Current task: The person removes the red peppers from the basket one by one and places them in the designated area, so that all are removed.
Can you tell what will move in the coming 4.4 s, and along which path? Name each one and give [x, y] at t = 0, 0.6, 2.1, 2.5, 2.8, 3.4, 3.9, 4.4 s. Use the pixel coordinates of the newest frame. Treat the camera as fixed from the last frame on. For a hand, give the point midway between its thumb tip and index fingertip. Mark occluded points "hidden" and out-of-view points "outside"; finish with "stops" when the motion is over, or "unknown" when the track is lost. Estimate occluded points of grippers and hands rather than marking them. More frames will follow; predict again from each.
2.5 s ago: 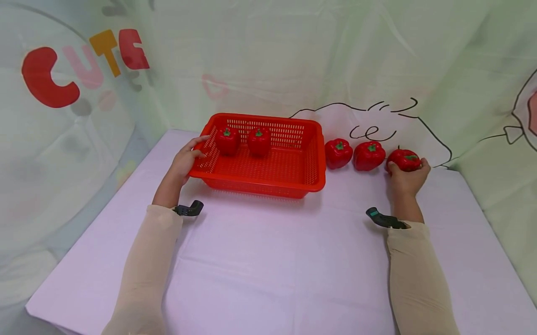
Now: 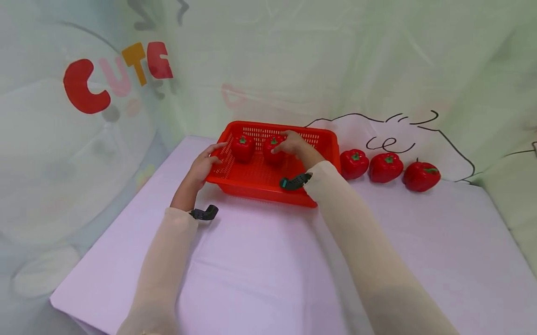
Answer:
red bell pepper: [274, 150] [273, 148] [320, 163] [345, 161] [363, 162] [359, 185] [354, 191] [356, 192]
right hand: [290, 142] [289, 141] [338, 157] [364, 152] [381, 153] [377, 179] [372, 184] [373, 181]

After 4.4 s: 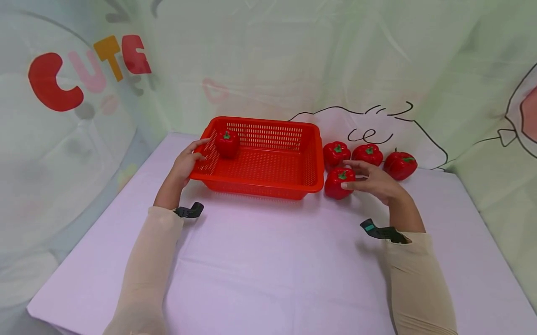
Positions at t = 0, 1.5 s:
red bell pepper: [339, 183] [349, 174]
right hand: [355, 172] [272, 138]

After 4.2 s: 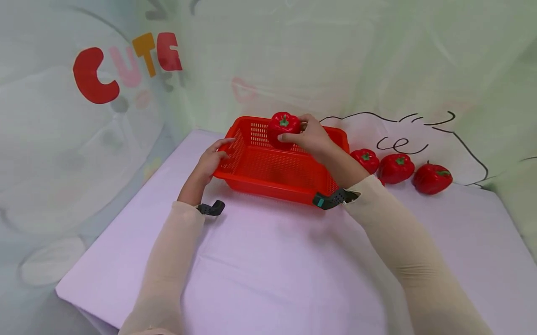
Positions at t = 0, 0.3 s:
red bell pepper: [284, 129] [312, 135]
right hand: [301, 130] [328, 131]

